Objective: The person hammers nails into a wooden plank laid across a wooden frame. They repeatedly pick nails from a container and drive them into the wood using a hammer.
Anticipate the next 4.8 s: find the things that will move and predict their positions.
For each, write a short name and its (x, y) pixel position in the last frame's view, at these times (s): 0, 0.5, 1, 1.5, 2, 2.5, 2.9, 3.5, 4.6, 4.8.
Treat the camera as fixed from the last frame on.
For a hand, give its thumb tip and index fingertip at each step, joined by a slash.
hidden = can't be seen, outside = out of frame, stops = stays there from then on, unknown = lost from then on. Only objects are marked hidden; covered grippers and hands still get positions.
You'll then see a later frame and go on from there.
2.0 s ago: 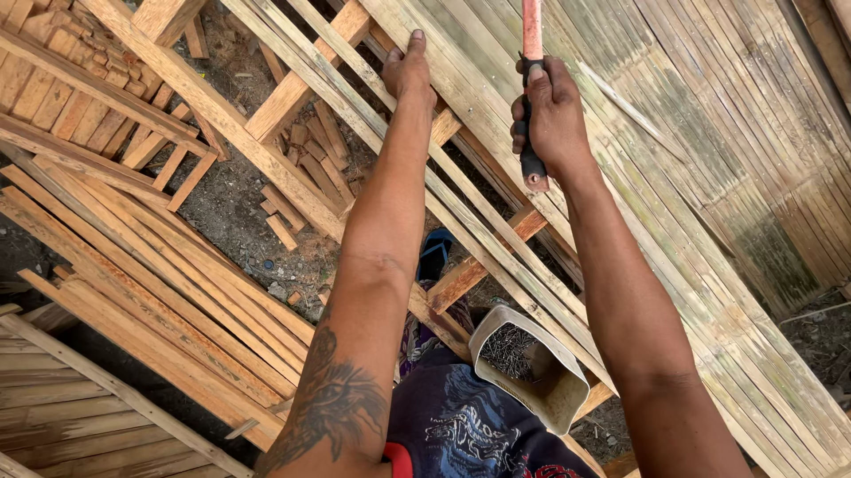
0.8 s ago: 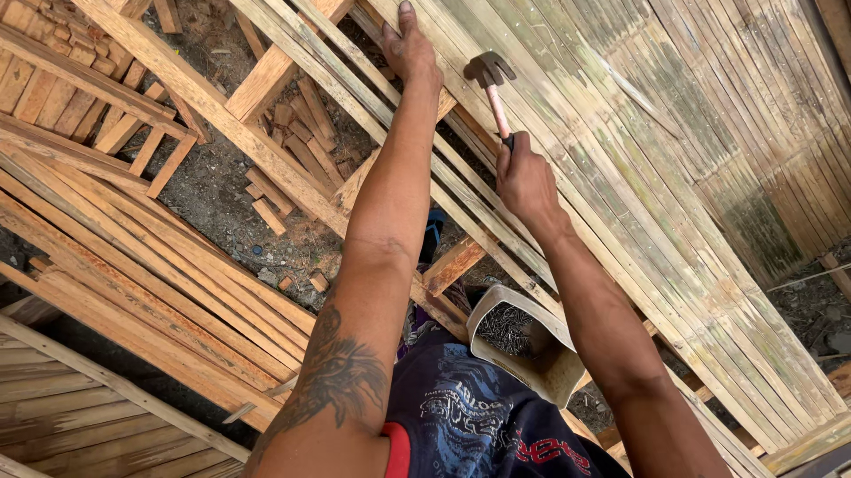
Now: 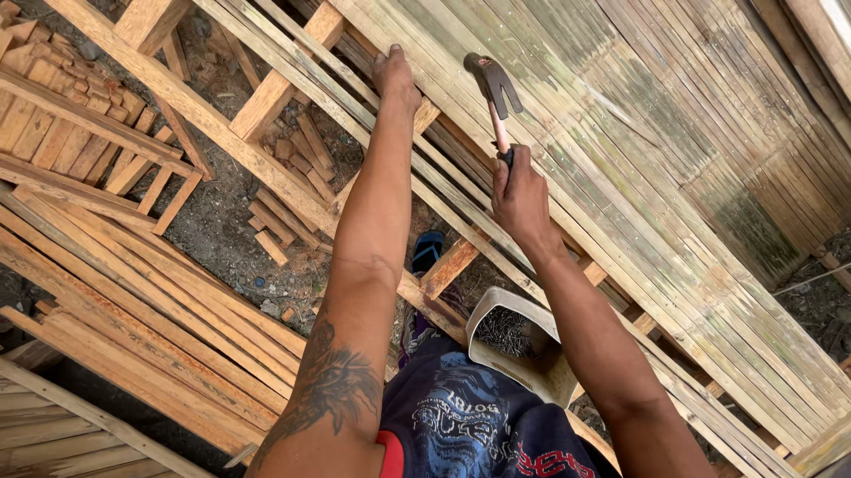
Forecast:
claw hammer: (499, 119) (544, 187) (637, 358) (667, 356) (650, 344) (700, 384) (740, 401) (746, 401) (716, 400) (705, 396)
white plastic nail container: (523, 345) (523, 345) (554, 424) (558, 398) (558, 384) stops
long bamboo slat: hidden (464, 234) (464, 234) (464, 234) (464, 234) (505, 231) (551, 232) (582, 217) (575, 213) (586, 221)
left hand: (393, 32)/(378, 40) (532, 266)/(542, 245) (553, 380)/(572, 389) (561, 394)/(555, 387) (579, 399)/(582, 395) (663, 382)/(667, 376) (691, 357)/(698, 355) (705, 347)/(714, 345) (664, 348)/(672, 346) (673, 367)/(680, 366)
right hand: (497, 142)/(506, 141) (544, 227)/(555, 224) (611, 382)/(621, 382) (648, 383)/(652, 387) (636, 370)/(639, 371) (663, 369)/(667, 381) (703, 385)/(706, 391) (723, 392)/(732, 400) (693, 379)/(695, 389) (686, 373)/(687, 384)

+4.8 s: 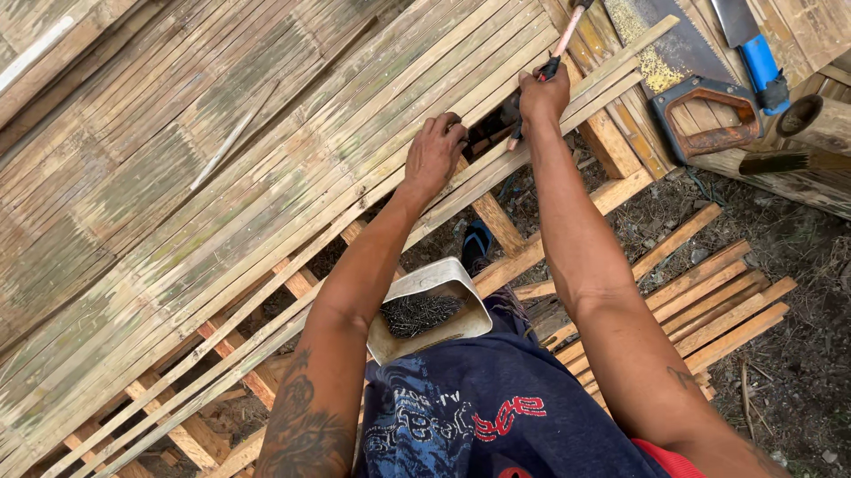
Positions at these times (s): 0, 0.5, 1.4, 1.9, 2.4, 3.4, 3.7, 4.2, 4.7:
claw hammer: (565, 40) (579, 103) (563, 108) (589, 110) (568, 89) (442, 223) (464, 201) (464, 180) (457, 163)
long bamboo slat: (219, 333) (230, 313) (234, 306) (230, 315) (214, 345) (209, 364) (209, 364) (207, 343) (211, 336)
left hand: (462, 146)/(462, 135) (509, 101)/(522, 89) (537, 74)/(536, 67) (534, 83)/(538, 47) (459, 153)/(472, 128) (436, 336)/(438, 326) (426, 343)/(442, 328) (418, 158)/(412, 151) (421, 158)/(413, 138)
right hand: (522, 72)/(538, 71) (559, 142)/(568, 136) (560, 145)/(563, 144) (569, 133)/(572, 127) (556, 139)/(560, 143) (452, 252)/(466, 249) (471, 235)/(482, 235) (473, 215)/(478, 217) (471, 206)/(478, 204)

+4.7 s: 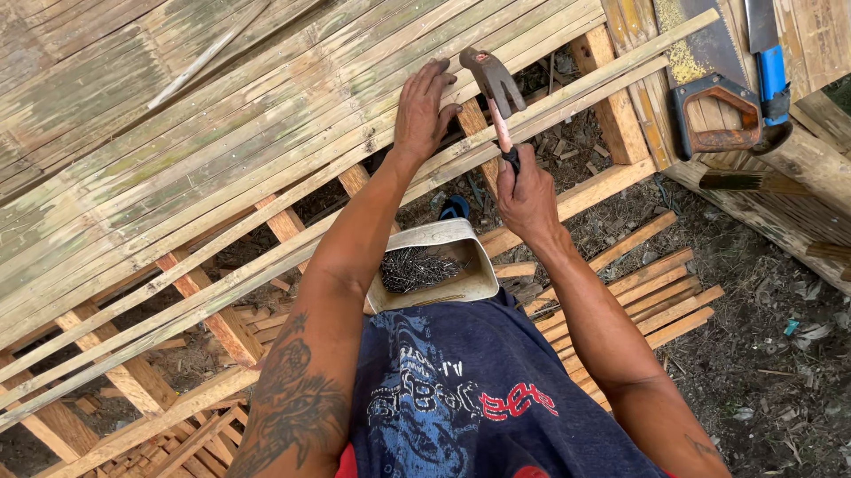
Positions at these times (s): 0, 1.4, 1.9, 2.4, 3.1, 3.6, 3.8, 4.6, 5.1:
claw hammer: (499, 117) (522, 149) (489, 129) (509, 98) (481, 130) (363, 207) (325, 223) (288, 253) (303, 223)
long bamboo slat: (181, 268) (183, 274) (179, 271) (183, 274) (194, 289) (194, 289) (194, 289) (196, 296) (208, 283)
left hand: (452, 109)/(449, 85) (438, 122)/(438, 100) (429, 128)/(430, 111) (424, 130)/(425, 117) (430, 276)/(427, 275) (369, 271)/(372, 261) (285, 250)/(280, 243) (284, 240)/(277, 238) (270, 250)/(260, 254)
right hand: (505, 165)/(511, 164) (509, 172)/(510, 161) (500, 165)/(504, 174) (507, 140)/(504, 139) (492, 159)/(502, 167) (389, 227)/(412, 224) (352, 241)/(375, 233) (309, 256)/(318, 248) (322, 234)/(343, 229)

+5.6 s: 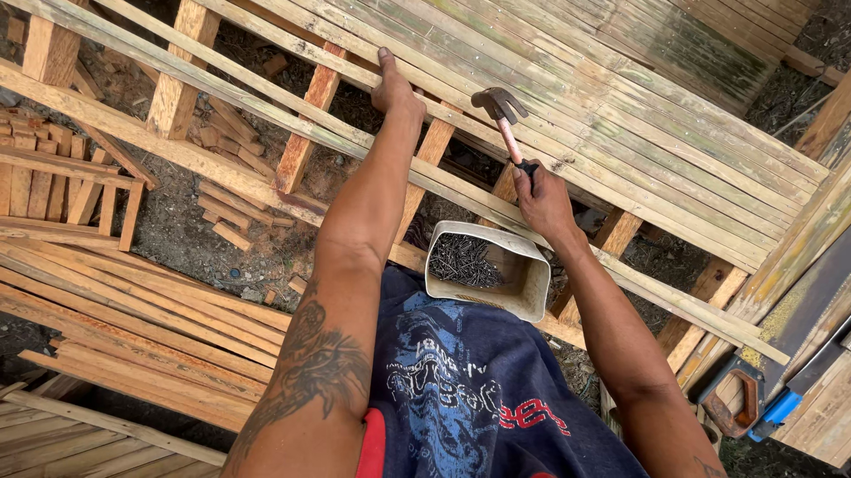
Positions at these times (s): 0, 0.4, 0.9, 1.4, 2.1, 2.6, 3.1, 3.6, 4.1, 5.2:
claw hammer: (509, 138) (515, 149) (496, 108) (527, 131) (551, 169) (559, 169) (592, 176) (591, 157) (583, 166) (559, 158)
long bamboo slat: (331, 61) (332, 53) (333, 49) (331, 53) (356, 69) stops
left hand: (383, 50)/(397, 78) (381, 50)/(392, 80) (388, 49)/(397, 79) (412, 63)/(405, 76) (466, 269)/(459, 267) (498, 289)/(509, 288) (542, 129)/(542, 123) (538, 133)/(540, 126) (507, 128)/(512, 119) (495, 260)/(503, 258)
right hand: (516, 170)/(523, 183) (515, 175)/(518, 175) (512, 153)/(522, 162) (537, 161)/(551, 166) (554, 202)/(558, 209) (562, 200)/(565, 211) (589, 211)/(587, 224) (593, 193)/(594, 197) (595, 187)/(589, 191) (562, 193)/(572, 206)

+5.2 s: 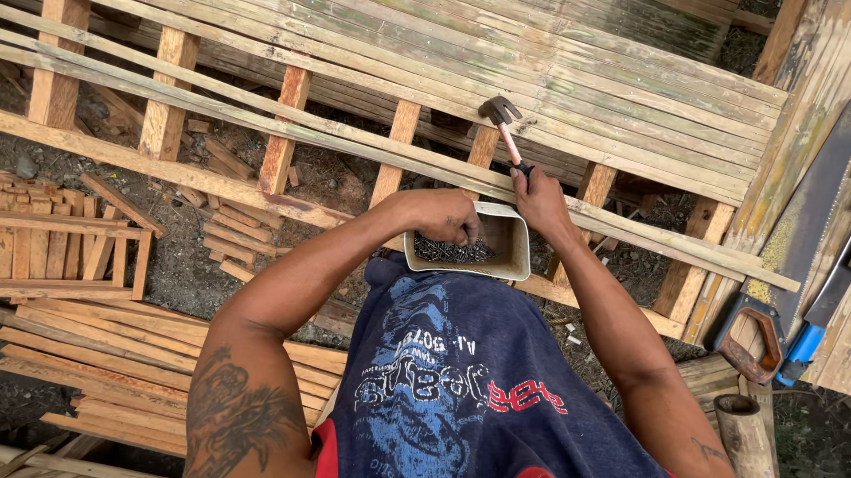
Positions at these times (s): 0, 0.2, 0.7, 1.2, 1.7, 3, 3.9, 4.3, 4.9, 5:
claw hammer: (509, 141) (489, 155) (416, 127) (373, 89) (368, 89) (391, 97) (377, 92) (395, 94) (355, 106) (350, 104)
white plastic nail container: (468, 240) (469, 247) (426, 238) (412, 219) (412, 219) (412, 219) (412, 219) (412, 219) (418, 212) (415, 210)
long bamboo slat: (299, 60) (299, 60) (299, 60) (299, 60) (299, 60) (332, 77) (341, 82) (320, 72) stops
left hand: (456, 241)/(465, 240) (454, 247)/(447, 250) (403, 244)/(420, 230) (339, 85)/(335, 78) (344, 91)/(339, 84) (288, 43)/(315, 71) (295, 47)/(319, 74) (371, 148)/(377, 149) (393, 219)/(391, 219) (389, 217)/(388, 216)
right hand: (515, 173)/(528, 185) (498, 184)/(515, 189) (430, 158)/(447, 165) (387, 125)/(400, 127) (375, 115)/(386, 114) (406, 125)/(418, 122) (398, 110)/(411, 105) (407, 123)/(426, 127) (366, 132)/(390, 130) (361, 128)/(385, 128)

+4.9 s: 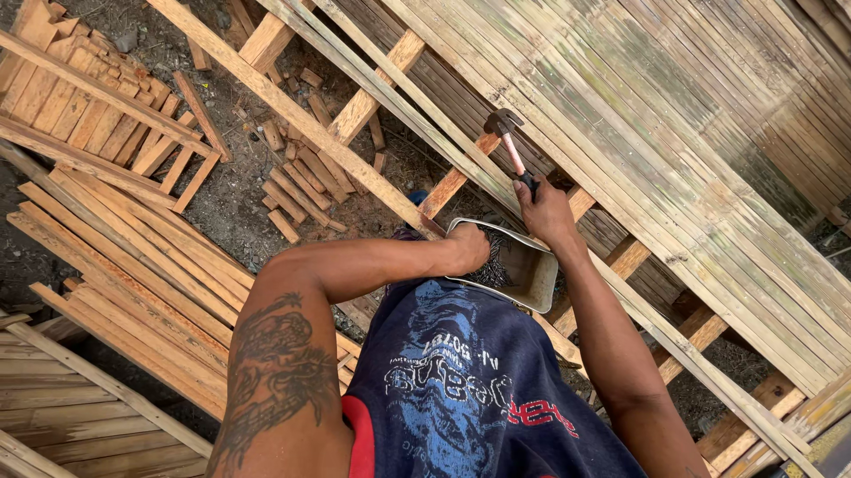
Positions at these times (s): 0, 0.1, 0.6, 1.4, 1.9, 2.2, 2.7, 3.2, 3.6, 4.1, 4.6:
claw hammer: (513, 154) (509, 149) (484, 115) (457, 56) (447, 56) (474, 63) (450, 33) (469, 56) (537, 142) (651, 284) (676, 299)
white plastic nail container: (503, 264) (501, 262) (485, 235) (463, 222) (463, 222) (463, 222) (463, 222) (463, 222) (470, 257) (575, 347) (569, 332)
left hand: (475, 259)/(469, 257) (472, 256)/(468, 253) (473, 233)/(470, 234) (423, 36)/(419, 29) (424, 42)/(418, 37) (395, 58)/(405, 19) (402, 58)/(408, 21) (406, 60)/(406, 24) (478, 232)/(503, 234) (596, 332)/(613, 339) (571, 331)/(568, 326)
right hand: (515, 183)/(530, 189) (512, 177)/(526, 184) (486, 145)/(500, 160) (462, 91)/(470, 100) (462, 80)/(467, 86) (465, 80)/(471, 84) (460, 78)/(468, 87) (472, 82)/(483, 92) (527, 175)/(536, 182) (638, 317)/(646, 311) (656, 332)/(685, 320)

